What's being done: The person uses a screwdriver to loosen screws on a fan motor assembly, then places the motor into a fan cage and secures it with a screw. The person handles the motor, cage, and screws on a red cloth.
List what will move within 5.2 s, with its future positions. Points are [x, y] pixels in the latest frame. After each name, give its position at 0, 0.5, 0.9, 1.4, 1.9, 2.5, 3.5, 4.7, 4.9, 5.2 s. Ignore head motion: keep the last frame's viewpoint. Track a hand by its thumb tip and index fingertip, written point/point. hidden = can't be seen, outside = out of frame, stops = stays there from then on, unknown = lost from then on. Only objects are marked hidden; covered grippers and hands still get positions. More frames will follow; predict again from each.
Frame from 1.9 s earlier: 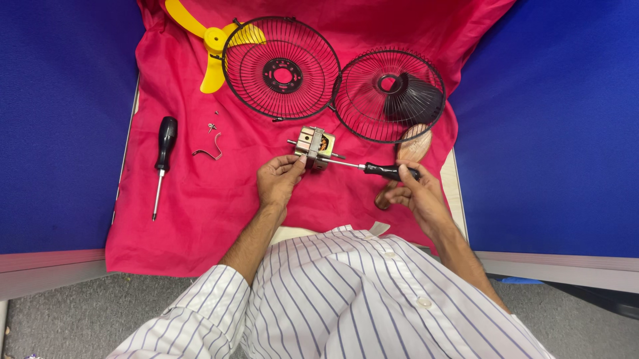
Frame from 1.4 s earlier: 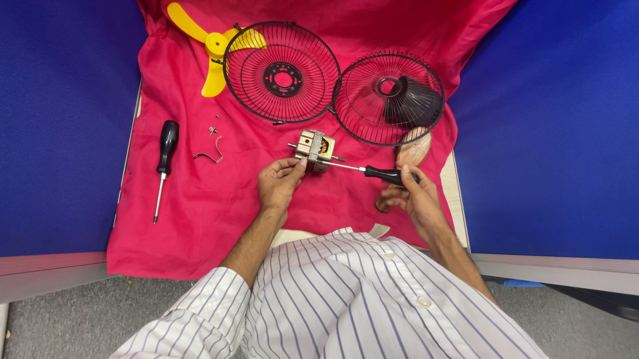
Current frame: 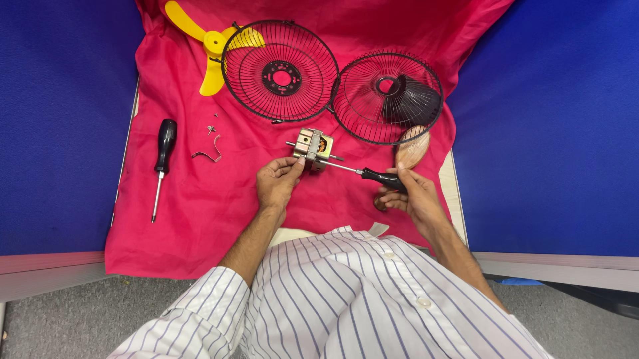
black-handled screwdriver: [366, 174] [366, 172] [365, 172] [365, 175] [367, 171] [365, 171] [354, 180] [343, 183] stops
left hand: [302, 160]/[298, 162] [302, 160]/[299, 161] [301, 160]/[297, 161] [302, 160]/[299, 161] [302, 160]/[299, 162] [300, 158]/[296, 159] [304, 159]/[298, 147] [297, 155]/[292, 147] stops
right hand: [400, 166]/[386, 171] [398, 178]/[395, 166] [398, 182]/[395, 169] [397, 175]/[392, 170] [396, 169]/[389, 173] [394, 175]/[389, 167] [368, 198]/[366, 180] [346, 201]/[347, 177] [349, 195]/[347, 178] [348, 192]/[342, 179]

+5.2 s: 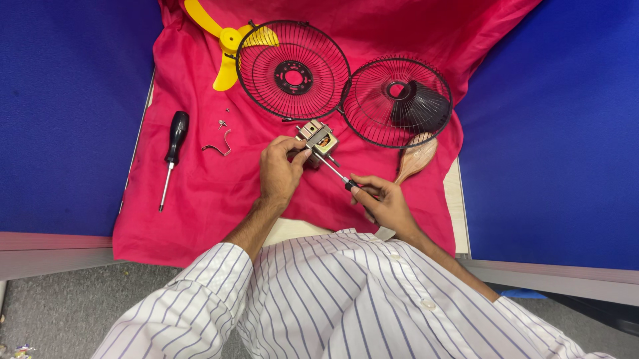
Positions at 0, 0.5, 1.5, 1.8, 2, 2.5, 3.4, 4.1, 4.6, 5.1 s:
black-handled screwdriver: [350, 184] [349, 184] [349, 183] [346, 183] [345, 182] [343, 183] [365, 163] [363, 170] stops
left hand: [307, 152]/[304, 145] [306, 151]/[302, 145] [306, 151]/[302, 146] [304, 151]/[298, 144] [302, 151]/[297, 144] [302, 148]/[296, 143] [333, 161]/[319, 121] [325, 163]/[319, 124] [322, 164]/[317, 124] [320, 165]/[316, 126]
right hand: [356, 192]/[350, 178] [359, 185]/[347, 178] [353, 185]/[353, 189] [349, 181]/[351, 190] [349, 179]/[350, 189] [353, 175]/[352, 192] [371, 174]/[367, 163] [367, 180]/[366, 167] [369, 178]/[371, 164] [366, 179]/[365, 167]

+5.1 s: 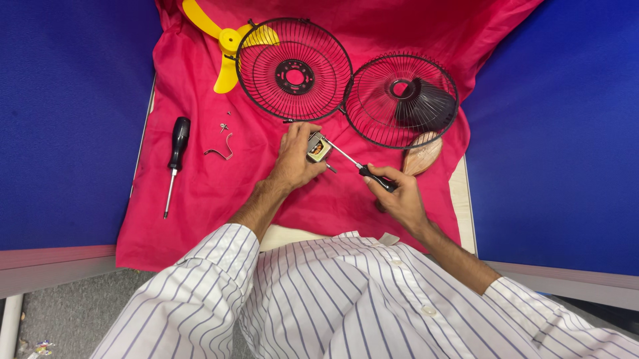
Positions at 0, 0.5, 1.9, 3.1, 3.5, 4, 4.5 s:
metal fan motor: [315, 147] [313, 148] [310, 152] [303, 165] stops
black-handled screwdriver: [364, 171] [362, 172] [368, 179] [353, 189] [351, 188] [353, 184] [355, 179]
left hand: [320, 167]/[316, 128] [319, 169]/[314, 130] [321, 165]/[301, 135] [316, 176]/[302, 145] stops
right hand: [367, 181]/[366, 168] [369, 178]/[366, 173] [373, 189]/[370, 179] [355, 201]/[354, 183] [353, 200]/[353, 183] [357, 198]/[359, 178] [356, 190]/[354, 176]

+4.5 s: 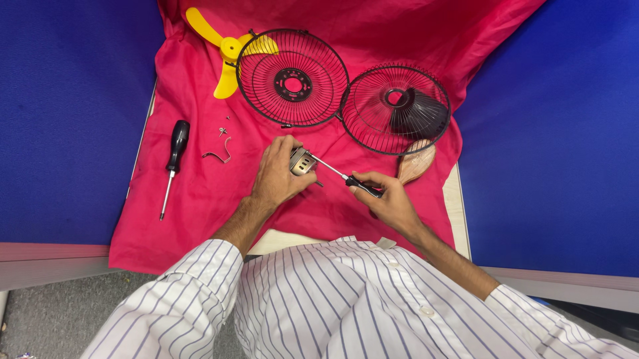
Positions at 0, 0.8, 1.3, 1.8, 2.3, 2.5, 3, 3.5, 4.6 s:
metal fan motor: [301, 162] [304, 161] [313, 144] [307, 166] [311, 167] [311, 167] [307, 165] stops
black-handled screwdriver: [351, 181] [356, 187] [367, 185] [355, 191] stops
left hand: [311, 175]/[299, 146] [310, 175]/[294, 142] [318, 164]/[304, 125] [313, 186]/[306, 145] [321, 187]/[312, 145] [321, 185]/[311, 145] [317, 178]/[308, 143] stops
right hand: [353, 191]/[350, 177] [359, 196]/[352, 185] [369, 194]/[366, 184] [355, 202]/[353, 187] [357, 206]/[355, 189] [357, 207]/[356, 189] [357, 196]/[354, 180] [359, 188]/[347, 199] [361, 183]/[359, 198]

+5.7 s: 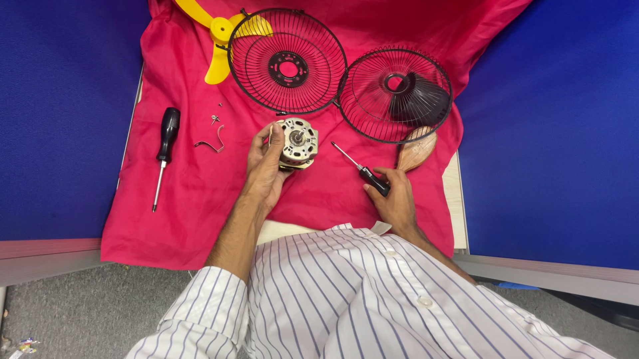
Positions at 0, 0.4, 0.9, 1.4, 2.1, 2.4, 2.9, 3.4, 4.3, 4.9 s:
metal fan motor: [297, 143] [302, 157] [289, 149] [293, 155] [293, 136] stops
black-handled screwdriver: [364, 172] [361, 155] [351, 166] [354, 175] [339, 185] [338, 186] [330, 183] [326, 183] [326, 184] [356, 162]
left hand: [275, 127]/[276, 126] [282, 139]/[290, 140] [297, 135]/[276, 128] [312, 142]/[286, 123] [291, 150]/[280, 138] [284, 156]/[281, 146] [277, 150]/[277, 140] [286, 153]/[279, 144] [286, 151]/[279, 140] [274, 153]/[266, 145]
right hand: [366, 188]/[376, 169] [358, 170]/[372, 154] [363, 182]/[362, 160] [360, 186]/[359, 168] [354, 194]/[351, 179] [350, 193]/[346, 178] [344, 190]/[341, 175] [344, 187]/[339, 175] [350, 172]/[345, 178] [359, 178]/[362, 157]

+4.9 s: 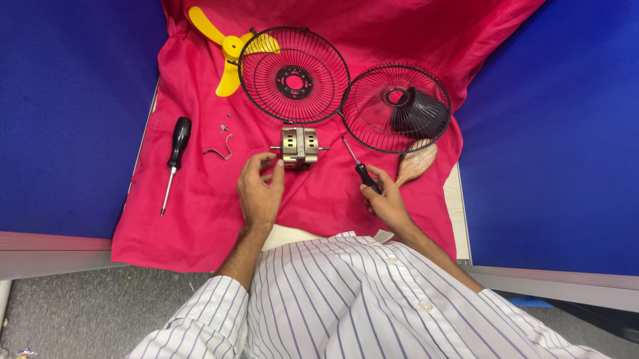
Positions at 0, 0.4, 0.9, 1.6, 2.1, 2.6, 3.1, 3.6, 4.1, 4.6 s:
metal fan motor: [300, 147] [300, 147] [300, 147] [300, 147] [300, 147] [300, 147] [305, 150] [309, 158] [315, 163] [313, 165]
black-handled screwdriver: [360, 169] [344, 166] [343, 156] stops
curved metal bracket: [221, 153] [235, 154] [254, 155] [337, 183] [341, 191] [349, 197] stops
left hand: [279, 162]/[272, 155] [240, 163]/[229, 146] [260, 156]/[255, 146] [317, 178]/[317, 165] [293, 165]/[290, 152] [275, 158]/[263, 147] [280, 149]/[281, 148] [283, 148]/[291, 153] [295, 150]/[311, 159] [302, 154]/[300, 165]
right hand: [361, 187]/[364, 167] [347, 197]/[354, 168] [348, 180]/[352, 160] [342, 175]/[337, 172] [345, 189]/[344, 180] [344, 178]/[343, 162] [326, 161]/[322, 151] [336, 159]/[333, 155] [320, 157]/[319, 154] [325, 154]/[322, 151]

